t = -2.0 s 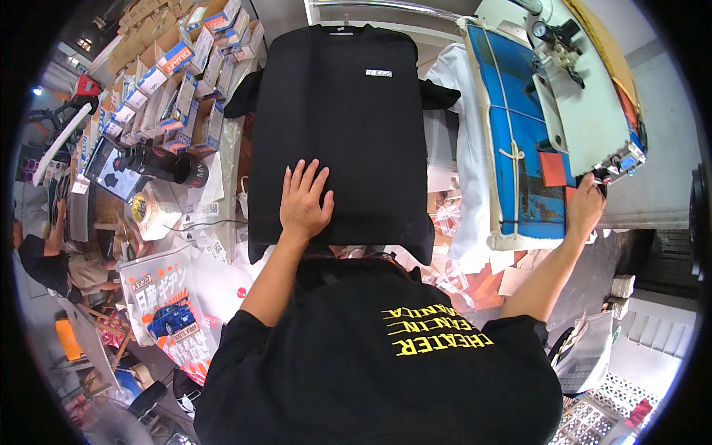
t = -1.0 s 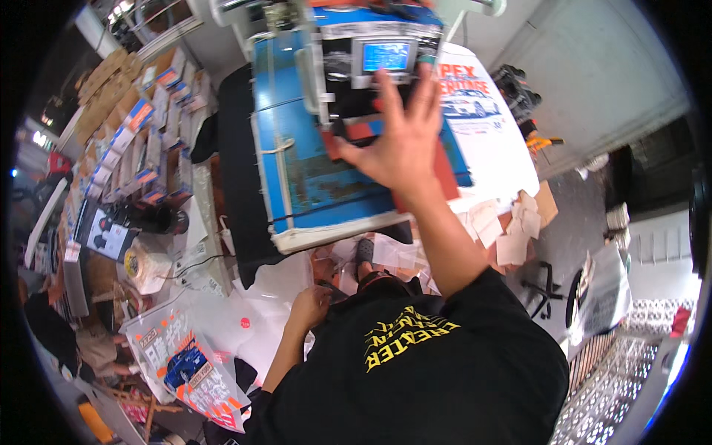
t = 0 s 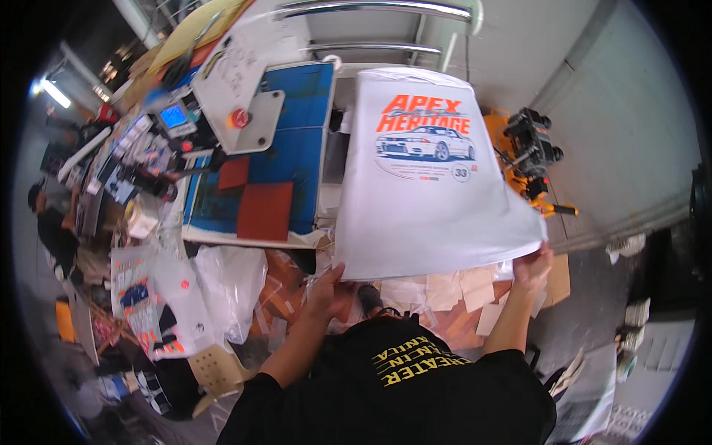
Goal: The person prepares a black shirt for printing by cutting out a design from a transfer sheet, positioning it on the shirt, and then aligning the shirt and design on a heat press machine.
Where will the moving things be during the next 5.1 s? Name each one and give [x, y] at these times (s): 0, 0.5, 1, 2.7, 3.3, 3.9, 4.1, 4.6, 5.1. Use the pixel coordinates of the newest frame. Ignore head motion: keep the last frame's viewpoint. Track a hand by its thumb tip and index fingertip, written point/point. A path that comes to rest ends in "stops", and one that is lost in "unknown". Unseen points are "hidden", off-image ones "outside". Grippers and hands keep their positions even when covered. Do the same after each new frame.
heat press head with blue platen: [239, 139] [239, 139] [239, 139] [239, 139] [210, 152] [209, 143] [202, 148] [201, 151] [206, 140]
white t-shirt with car print: [428, 172] [331, 277] outside outside hidden hidden hidden hidden hidden
left hand: [340, 264]/[350, 258] [287, 411]/[299, 384] unknown
right hand: [543, 238]/[536, 222] outside unknown

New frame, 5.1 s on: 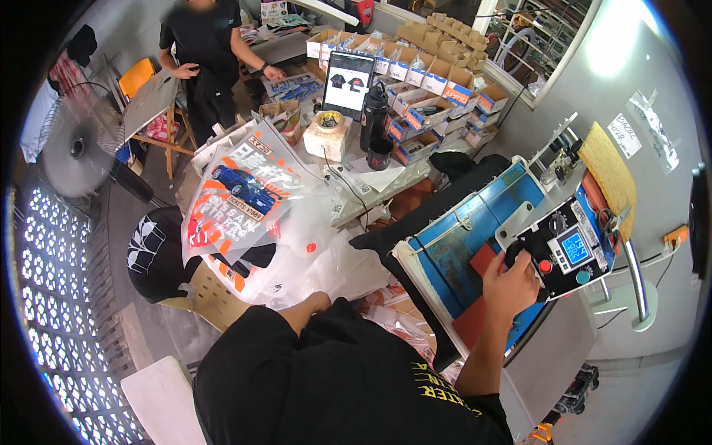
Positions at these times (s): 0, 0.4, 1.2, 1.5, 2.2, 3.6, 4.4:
black t-shirt: [417, 217] [417, 217] [417, 217] [417, 217] [417, 217] [487, 219] [475, 410]
heat press head with blue platen: [523, 239] [519, 237] [525, 230] [524, 234] [548, 272] [593, 347] [593, 347]
left hand: [332, 310]/[326, 309] [325, 306]/[321, 305] [328, 302]/[324, 300] [333, 292]/[329, 294] [346, 259]/[353, 266] [466, 145]/[476, 159] [507, 390]/[521, 416]
right hand: [506, 253]/[522, 253] [507, 254]/[521, 255] [505, 258]/[517, 273] [506, 260]/[517, 275] [531, 312]/[533, 327] [445, 357]/[445, 360] outside

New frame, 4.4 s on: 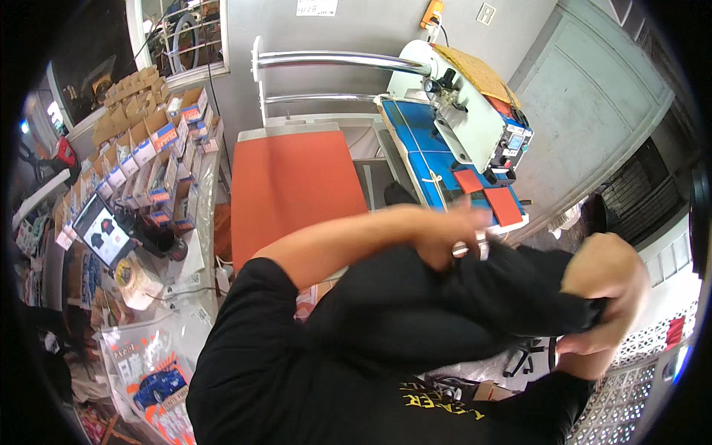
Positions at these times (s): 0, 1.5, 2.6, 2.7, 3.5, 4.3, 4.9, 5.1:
black t-shirt: [445, 300] [296, 256] [305, 226] [302, 229] [298, 241] [296, 223] [299, 212] [300, 206]
left hand: [445, 255]/[479, 250] [184, 247]/[177, 233] [191, 193]/[193, 188] [190, 200]/[191, 194] [172, 235]/[170, 228] [208, 159]/[204, 158] [221, 137]/[218, 135] [273, 143]/[273, 132]
right hand: [565, 334]/[565, 306] [455, 231]/[452, 224] [422, 184]/[422, 184] [422, 185]/[422, 183] [437, 201]/[435, 194] [377, 134]/[380, 135] [362, 125]/[365, 122] [313, 143]/[315, 131]

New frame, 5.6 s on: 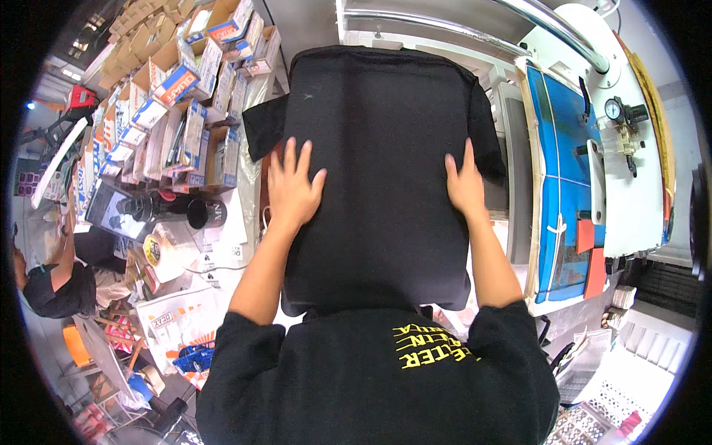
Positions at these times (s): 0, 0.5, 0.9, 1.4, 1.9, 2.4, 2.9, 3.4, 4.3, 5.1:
black t-shirt: [378, 178] [373, 183] [366, 189] [379, 195] [369, 183] [373, 171] [369, 173] [382, 172] [374, 188] [386, 181]
left hand: [321, 170]/[307, 142] [252, 260]/[259, 257] [252, 255]/[252, 255] [247, 258]/[256, 250] [294, 255]/[296, 249] [240, 125]/[262, 122] [249, 118]/[256, 117] [282, 129]/[280, 139] [264, 231]/[280, 233] [242, 271]/[236, 270]
right hand: [449, 158]/[467, 146] [493, 264]/[486, 258] [487, 260]/[482, 253] [485, 262]/[482, 259] [448, 252]/[441, 252] [489, 135]/[475, 130] [504, 146]/[491, 148] [483, 144]/[483, 158] [474, 245]/[462, 240] [559, 215]/[558, 210]

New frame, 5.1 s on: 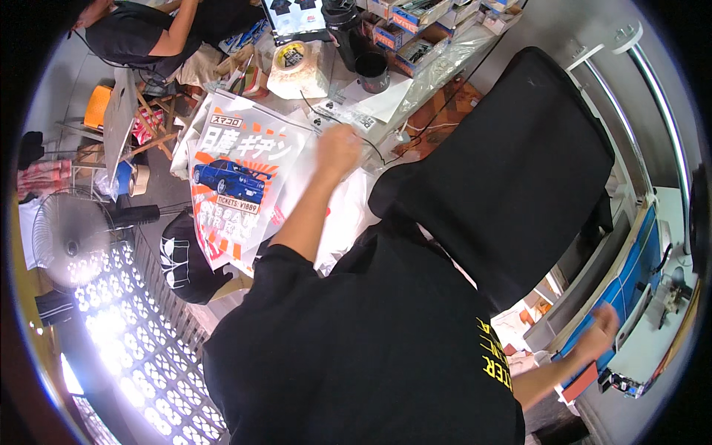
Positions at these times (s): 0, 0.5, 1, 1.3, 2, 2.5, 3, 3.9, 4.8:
transfer sheet with blue car design: [234, 180] [225, 185] [270, 165] [505, 164] [532, 142] [547, 177] [541, 178] [542, 191] [540, 193]
black-handled scissors: hidden hidden hidden [653, 383] [509, 293] [493, 272] [489, 269] [515, 257] [535, 238]
left hand: [357, 141]/[350, 136] [265, 158]/[258, 145] [216, 152]/[228, 131] [484, 92]/[501, 98] [525, 135]/[532, 118] [530, 218]/[542, 212] [510, 241]/[525, 238] [515, 251]/[522, 256] [509, 259]/[518, 265]

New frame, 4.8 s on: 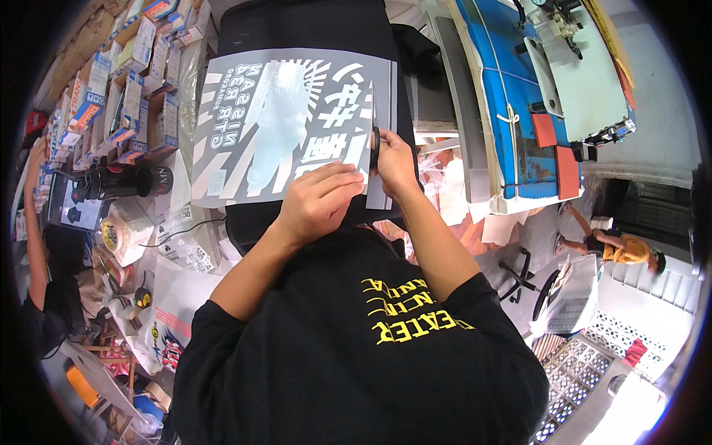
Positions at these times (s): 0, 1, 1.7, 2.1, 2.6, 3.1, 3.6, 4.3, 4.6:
transfer sheet with blue car design: [289, 125] [305, 87] [306, 88] [307, 101] [308, 109] [303, 112] [302, 124] [303, 131] [284, 113]
black-handled scissors: [374, 133] [383, 203] [368, 197] [372, 176] [377, 155] [379, 126] [381, 107] [387, 97] [426, 115]
left hand: [347, 190]/[357, 187] [304, 133]/[301, 103] [356, 159]/[362, 149] [358, 168]/[365, 163] [359, 178]/[365, 175] [352, 191]/[359, 186] [357, 203]/[362, 198] [354, 225]/[360, 216] [325, 172]/[301, 144]
right hand: [371, 135]/[366, 134] [384, 219]/[378, 208] [363, 209]/[364, 200] [365, 182]/[365, 180] [377, 160]/[370, 159] [376, 128]/[370, 127] [377, 103]/[372, 107] [379, 100]/[377, 104] [425, 119]/[432, 115]

